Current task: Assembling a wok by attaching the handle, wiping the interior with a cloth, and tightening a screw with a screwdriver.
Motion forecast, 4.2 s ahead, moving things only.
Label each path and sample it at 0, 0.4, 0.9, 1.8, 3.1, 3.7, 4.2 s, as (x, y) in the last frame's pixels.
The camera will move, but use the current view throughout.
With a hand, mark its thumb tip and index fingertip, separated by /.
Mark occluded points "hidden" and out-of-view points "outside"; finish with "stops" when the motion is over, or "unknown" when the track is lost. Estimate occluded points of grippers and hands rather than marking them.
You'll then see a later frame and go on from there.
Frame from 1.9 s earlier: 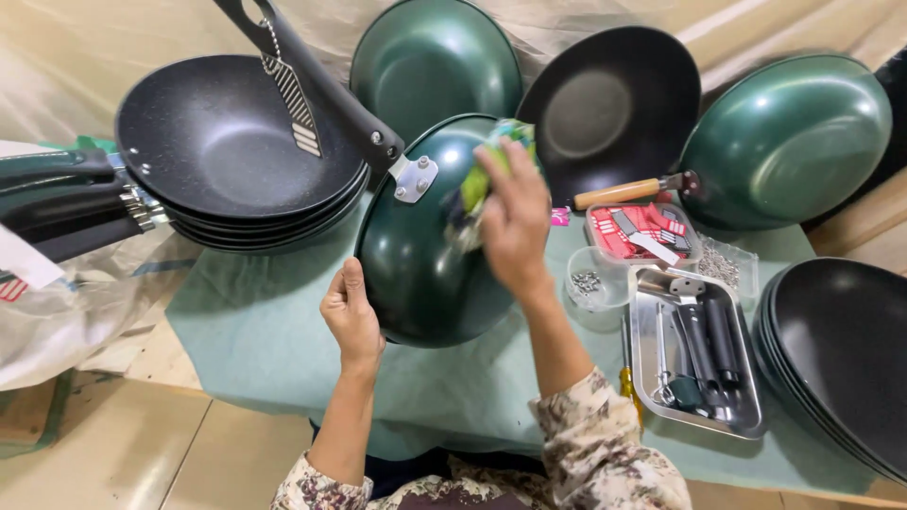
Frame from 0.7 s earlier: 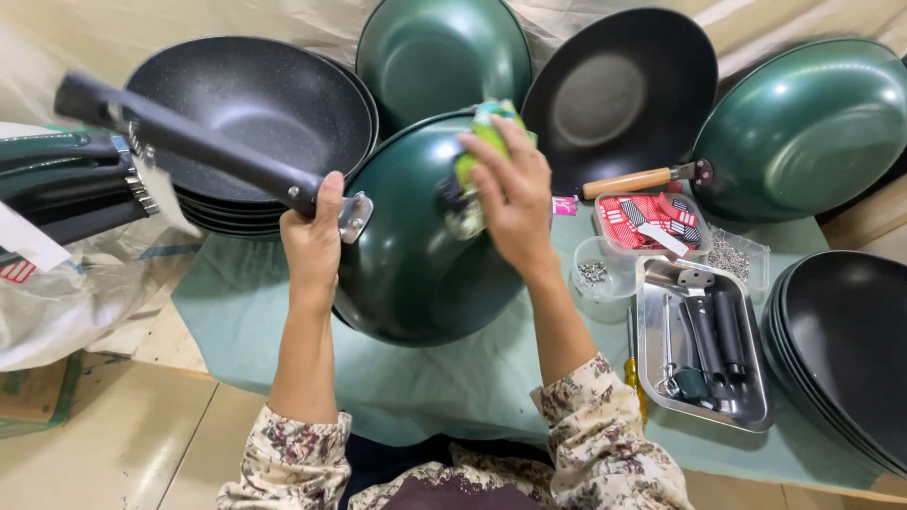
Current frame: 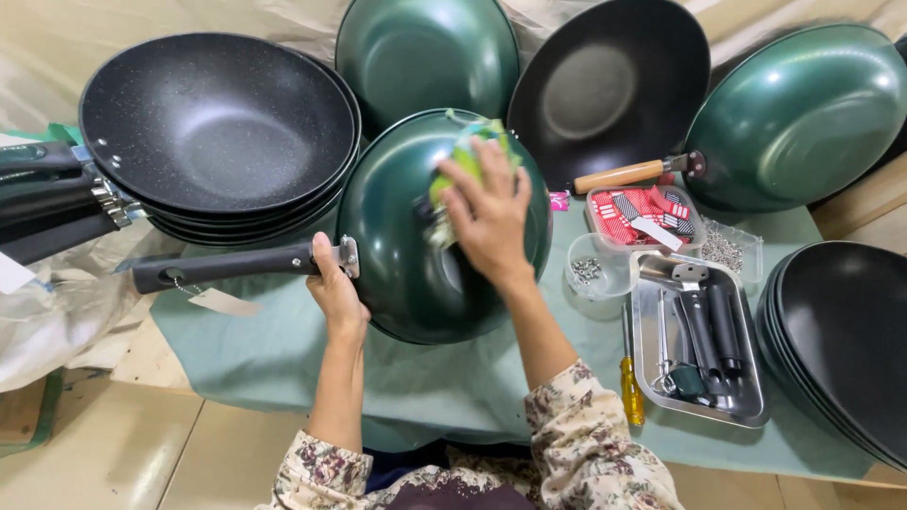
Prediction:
green patterned cloth: (462, 177) (497, 179) (515, 240) (523, 172) (462, 309) (506, 236) (528, 199)
left hand: (315, 237)/(339, 253) (317, 243)/(342, 256) (314, 247)/(340, 255) (325, 253)/(350, 267) (319, 253)/(352, 265) (324, 252)/(358, 270) (325, 253)/(360, 272)
right hand: (445, 189)/(441, 159) (491, 173)/(492, 150) (511, 237)/(513, 212) (542, 152)/(531, 139) (415, 347)/(421, 320) (481, 259)/(511, 226) (528, 169)/(553, 145)

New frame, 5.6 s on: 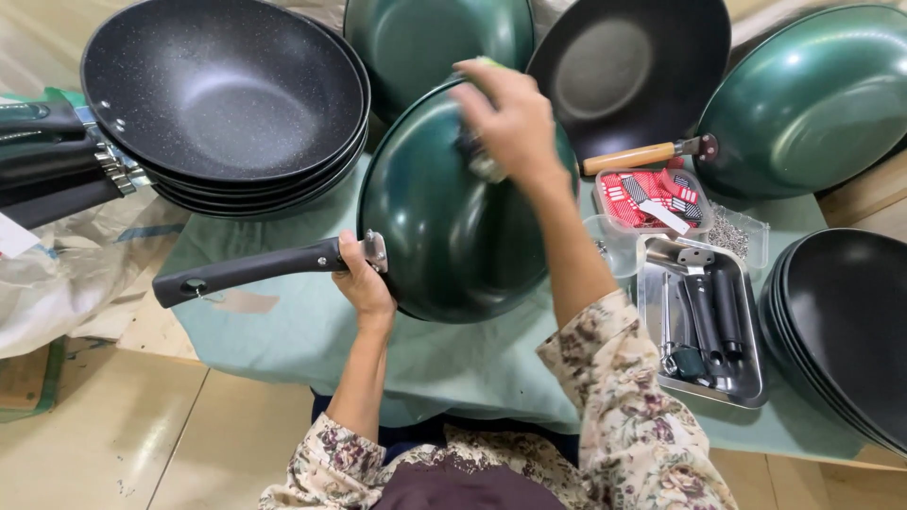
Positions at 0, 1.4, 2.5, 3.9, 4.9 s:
green patterned cloth: (482, 139) (518, 240) (557, 257) (472, 202) (476, 129)
left hand: (339, 226)/(369, 251) (332, 221)/(369, 243) (341, 223)/(381, 240) (337, 227)/(374, 237) (342, 218)/(378, 231)
right hand: (458, 97)/(458, 68) (484, 263)/(492, 236) (575, 228)/(564, 218) (432, 242)/(434, 210) (435, 170)/(437, 137)

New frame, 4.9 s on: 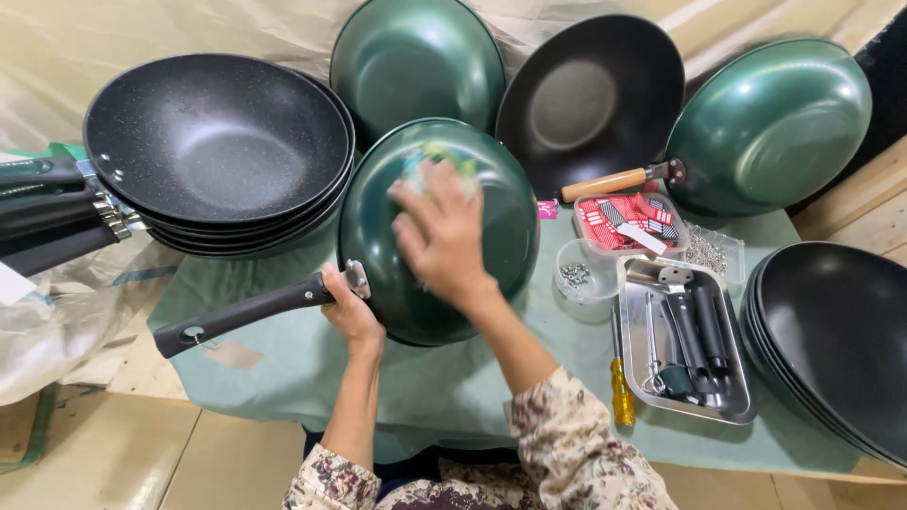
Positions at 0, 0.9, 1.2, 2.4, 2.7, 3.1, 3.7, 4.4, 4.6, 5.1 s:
green wok with black interior and long handle: (438, 231) (444, 234) (443, 238) (430, 238) (436, 232) (441, 233) (450, 236) (458, 240) (451, 244) (440, 238)
green patterned cloth: (439, 173) (362, 200) (446, 157) (501, 307) (495, 309) (512, 226) (397, 184) (424, 178) (462, 173) (549, 192)
left hand: (320, 263)/(355, 272) (322, 266)/(360, 290) (326, 268)/(361, 297) (318, 273)/(361, 291) (324, 270)/(363, 289) (333, 270)/(368, 295) (335, 280)/(366, 308) (343, 290)/(369, 306) (336, 294)/(359, 310) (303, 305)/(343, 323)
right hand: (404, 213)/(403, 183) (337, 246)/(333, 225) (412, 158)/(410, 143) (513, 277)/(528, 256) (499, 297)/(517, 275) (510, 204)/(530, 179) (376, 236)/(356, 208) (374, 179)/(388, 181) (439, 130)/(435, 140) (544, 155)/(523, 158)

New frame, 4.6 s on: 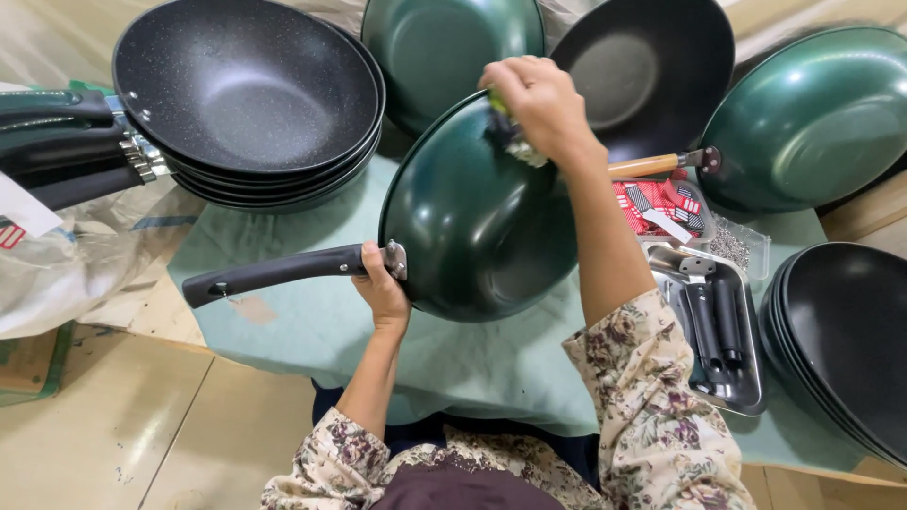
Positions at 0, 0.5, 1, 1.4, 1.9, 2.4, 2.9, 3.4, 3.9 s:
green wok with black interior and long handle: (486, 207) (476, 199) (496, 253) (499, 266) (480, 275) (484, 268) stops
green patterned cloth: (510, 130) (595, 162) (615, 210) (597, 233) (583, 269) (536, 263) (507, 282) (535, 284) (444, 198)
left hand: (366, 245)/(387, 264) (331, 253)/(369, 275) (362, 237)/(384, 229) (371, 244)/(376, 232) (363, 244)/(389, 243) (368, 253)/(388, 257) (475, 283)/(484, 266) (543, 318)/(548, 287) (457, 243)/(461, 210)
right hand: (493, 81)/(485, 93) (595, 122)/(572, 123) (645, 189)/(617, 200) (634, 248)/(608, 255) (581, 284)/(580, 280) (541, 251)/(543, 233) (580, 273)/(601, 249) (582, 289)/(604, 260) (582, 306)/(596, 262)

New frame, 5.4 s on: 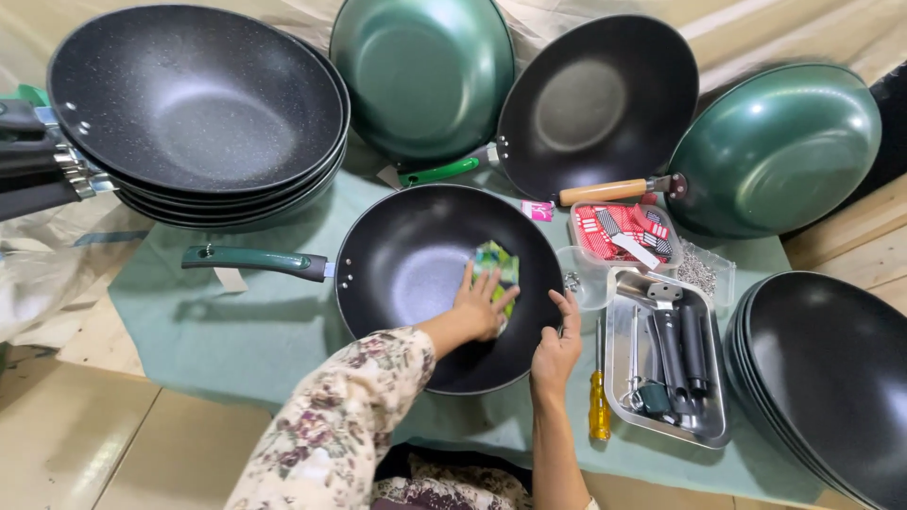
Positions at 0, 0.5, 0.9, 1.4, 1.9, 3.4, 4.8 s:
green patterned cloth: (495, 278) (385, 286) (370, 245) (458, 331) (440, 340) (453, 342) (453, 342)
yellow-handled screwdriver: (598, 388) (598, 388) (598, 388) (598, 388) (598, 388) (601, 393) (450, 258)
left hand: (503, 316)/(513, 292) (404, 341)/(403, 309) (372, 306)/(374, 278) (464, 368)/(477, 349) (441, 371)/(451, 364) (349, 253)/(343, 253) (347, 272)/(350, 268)
right hand: (548, 337)/(552, 290) (551, 338)/(554, 289) (548, 337)/(549, 289) (548, 333)/(549, 287) (550, 334)/(549, 289) (593, 437)/(604, 415) (500, 261)/(492, 245)

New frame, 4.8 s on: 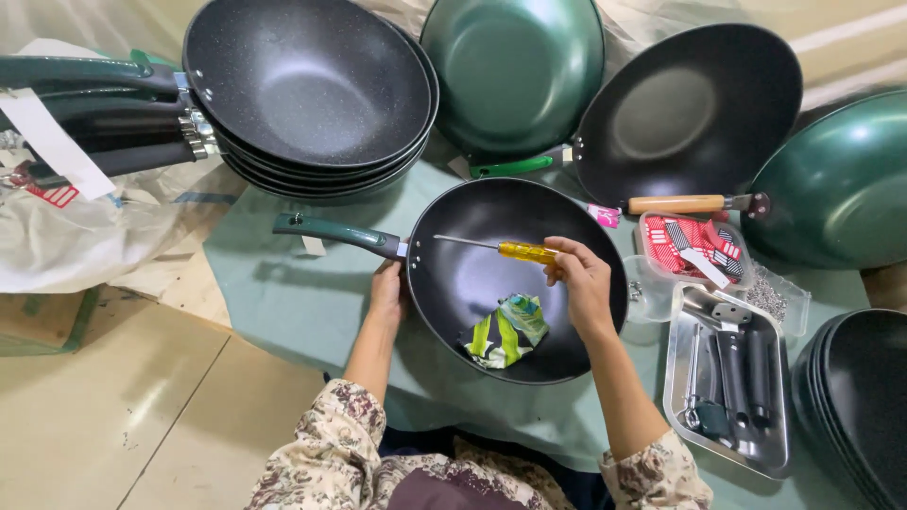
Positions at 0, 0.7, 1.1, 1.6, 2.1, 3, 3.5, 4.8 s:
yellow-handled screwdriver: (510, 249) (494, 254) stops
right hand: (559, 257)/(552, 241) (539, 258)/(528, 244) (539, 262)/(528, 244) (537, 255)/(536, 245) (541, 254)/(537, 245) (541, 252)/(537, 246) (539, 255)/(539, 243) (535, 251)/(534, 239)

